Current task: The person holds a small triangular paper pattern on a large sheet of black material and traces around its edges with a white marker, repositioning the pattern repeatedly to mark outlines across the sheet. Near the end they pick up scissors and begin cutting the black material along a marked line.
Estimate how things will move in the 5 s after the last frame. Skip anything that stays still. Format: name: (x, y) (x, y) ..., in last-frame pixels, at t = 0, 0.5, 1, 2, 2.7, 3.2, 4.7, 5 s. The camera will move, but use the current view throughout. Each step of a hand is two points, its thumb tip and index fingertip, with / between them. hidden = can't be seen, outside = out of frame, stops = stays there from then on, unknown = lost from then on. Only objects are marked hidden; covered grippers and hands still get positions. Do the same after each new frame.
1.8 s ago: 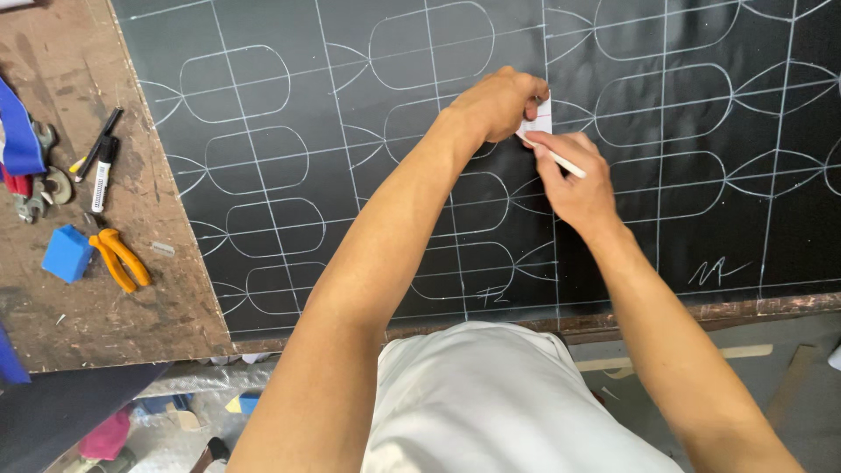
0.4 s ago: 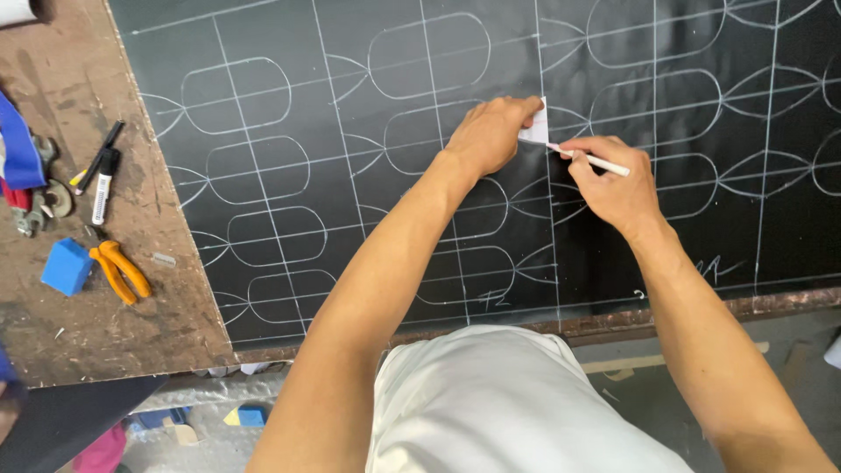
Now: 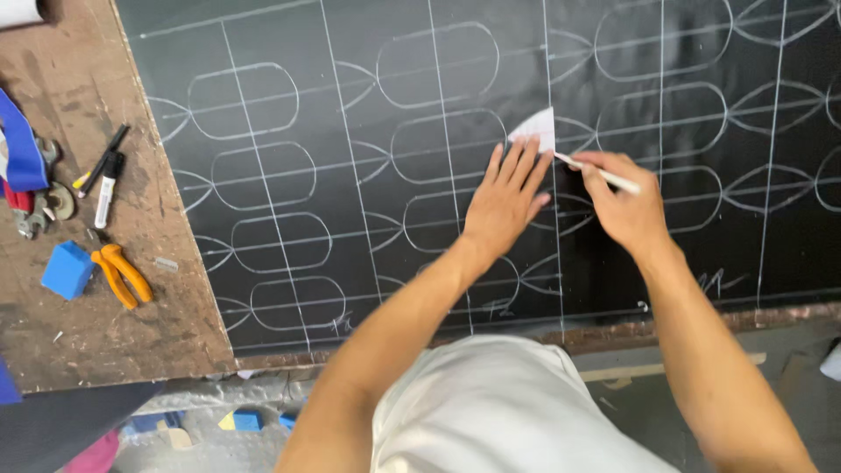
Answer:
small white triangular paper pattern: (536, 130) (540, 74) (533, 73) (514, 85) (504, 91) (509, 95) (514, 86) (511, 76)
white marking pen: (601, 173) (602, 189) (594, 189) (582, 87) (551, 78) (565, 75) (514, 45) (554, 10)
left hand: (548, 197)/(549, 149) (552, 143)/(554, 89) (544, 137)/(548, 85) (522, 154)/(526, 103) unknown
right hand: (587, 166)/(578, 152) (589, 188)/(595, 162) (580, 190)/(586, 165) (551, 115)/(554, 74) (525, 117)/(521, 74) (550, 107)/(536, 71) (500, 64)/(497, 62) (533, 35)/(536, 26)

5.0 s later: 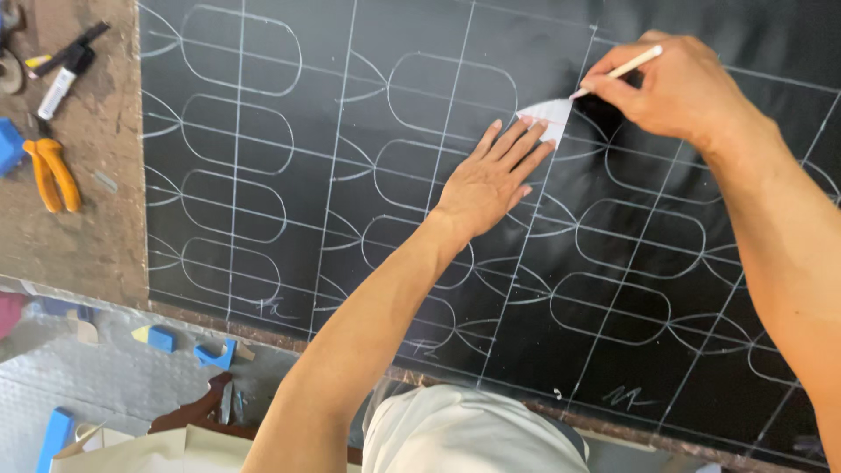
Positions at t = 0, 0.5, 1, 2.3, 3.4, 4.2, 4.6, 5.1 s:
small white triangular paper pattern: (551, 117) (542, 124) (543, 104) (536, 87) (524, 88) (532, 83) (541, 66) (578, 56)
white marking pen: (619, 70) (559, 80) (619, 59) (524, 137) (515, 132) (571, 128) (587, 126) (657, 146)
left hand: (530, 191)/(554, 138) (525, 189)/(544, 135) (524, 176)/(543, 126) (502, 97)/(531, 94) (497, 87)/(524, 91) (498, 82)/(534, 82) (530, 105)/(548, 73) (545, 118)/(554, 67)
right hand: (589, 87)/(595, 78) (536, 96)/(533, 91) (587, 67)/(591, 65) (507, 123)/(508, 104) (497, 122)/(496, 102) (553, 124)/(545, 108) (573, 121)/(565, 108) (646, 135)/(641, 114)

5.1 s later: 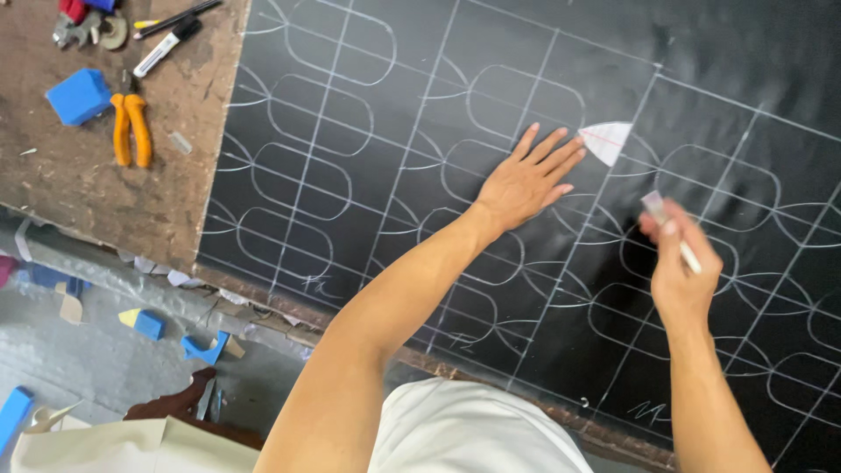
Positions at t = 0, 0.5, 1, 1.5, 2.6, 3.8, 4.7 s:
small white triangular paper pattern: (607, 141) (658, 152) (550, 118) (518, 118) (522, 112) (525, 107) (537, 108)
white marking pen: (674, 234) (693, 166) (585, 130) (558, 129) (578, 105) (577, 101) (610, 77)
left hand: (570, 190)/(583, 147) (477, 204)/(481, 166) (459, 192)/(462, 159) (496, 176)/(504, 135) (496, 159)/(511, 121) (502, 152)/(515, 115) (509, 162)/(531, 118)
right hand: (666, 223)/(662, 203) (659, 180)/(676, 152) (546, 139)/(565, 118) (516, 139)/(534, 113) (554, 129)/(558, 91) (553, 123)/(556, 85) (590, 69)/(582, 76)

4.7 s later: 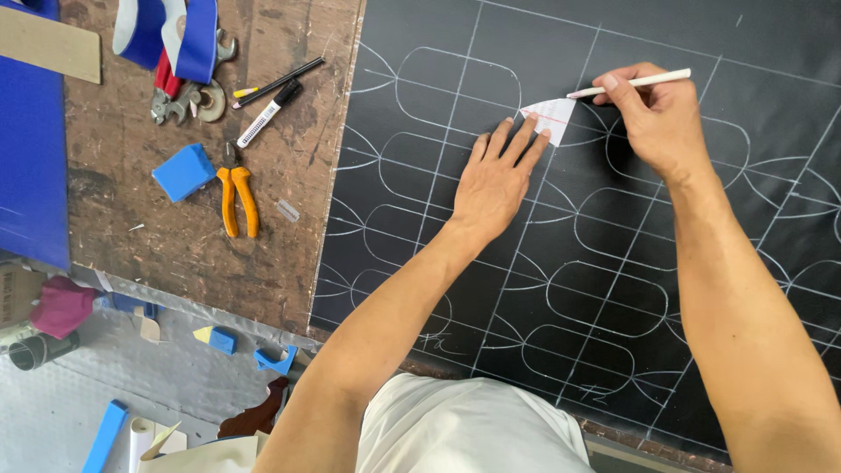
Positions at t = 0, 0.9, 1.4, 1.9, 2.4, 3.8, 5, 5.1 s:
white marking pen: (632, 83) (574, 80) (619, 72) (636, 141) (580, 166) (628, 149) (578, 147) (577, 146)
left hand: (524, 177)/(546, 130) (528, 177)/(549, 128) (531, 171)/(554, 124) (526, 145)/(567, 102) (503, 109)/(580, 60) (513, 104)/(573, 57) (543, 104)/(548, 81) (542, 103)/(548, 81)
right hand: (608, 77)/(600, 82) (549, 86)/(545, 89) (588, 85)/(595, 78) (609, 135)/(605, 126) (563, 154)/(557, 135) (616, 145)/(607, 127) (559, 157)/(563, 126) (557, 157)/(561, 124)

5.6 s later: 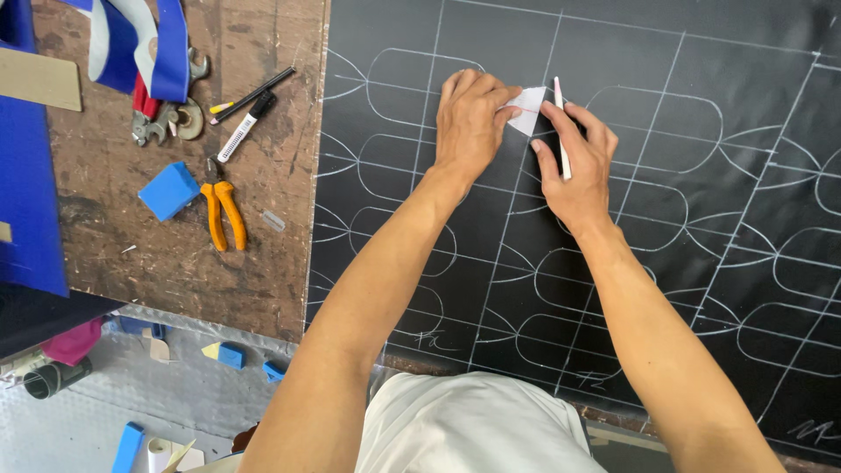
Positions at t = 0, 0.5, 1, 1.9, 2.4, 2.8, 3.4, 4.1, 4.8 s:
small white triangular paper pattern: (528, 108) (525, 108) (523, 106) (526, 104) (529, 100) (531, 96) (503, 173) (497, 158) (497, 158)
white marking pen: (561, 127) (559, 121) (556, 119) (543, 153) (567, 147) (576, 138) (567, 197) (527, 194) (543, 181)
left hand: (518, 109)/(519, 88) (516, 109)/(517, 86) (512, 107)/(514, 87) (515, 108)/(512, 83) (519, 96)/(525, 65) (519, 87)/(525, 59) (504, 219)/(506, 177) (492, 212)/(493, 171) (487, 208)/(491, 170)
right hand: (536, 150)/(547, 108) (531, 139)/(542, 104) (525, 137)/(539, 103) (523, 143)/(518, 127) (551, 141)/(544, 128) (562, 133)/(556, 123) (553, 197)/(548, 175) (511, 209)/(504, 179) (529, 195)/(523, 163)

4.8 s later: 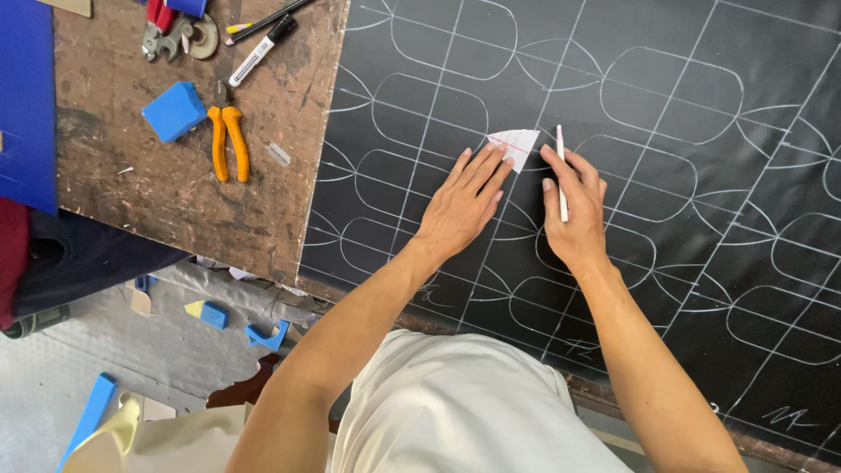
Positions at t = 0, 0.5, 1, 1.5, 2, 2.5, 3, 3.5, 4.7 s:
white marking pen: (561, 173) (553, 171) (567, 162) (571, 161) (570, 161) (564, 159) (569, 159) (563, 126) (595, 107)
left hand: (500, 195)/(510, 157) (502, 195)/(512, 155) (502, 193)/(512, 153) (502, 192)/(512, 152) (504, 190)/(514, 149) (502, 189)/(514, 148) (503, 187)/(513, 147) (504, 188)/(515, 145) (513, 189)/(523, 146)
right hand: (545, 187)/(544, 153) (541, 184)/(534, 152) (555, 172)/(546, 144) (557, 167)/(552, 140) (554, 166)/(551, 141) (551, 169)/(544, 140) (554, 165)/(549, 139) (541, 122)/(534, 116) (570, 114)/(569, 105)

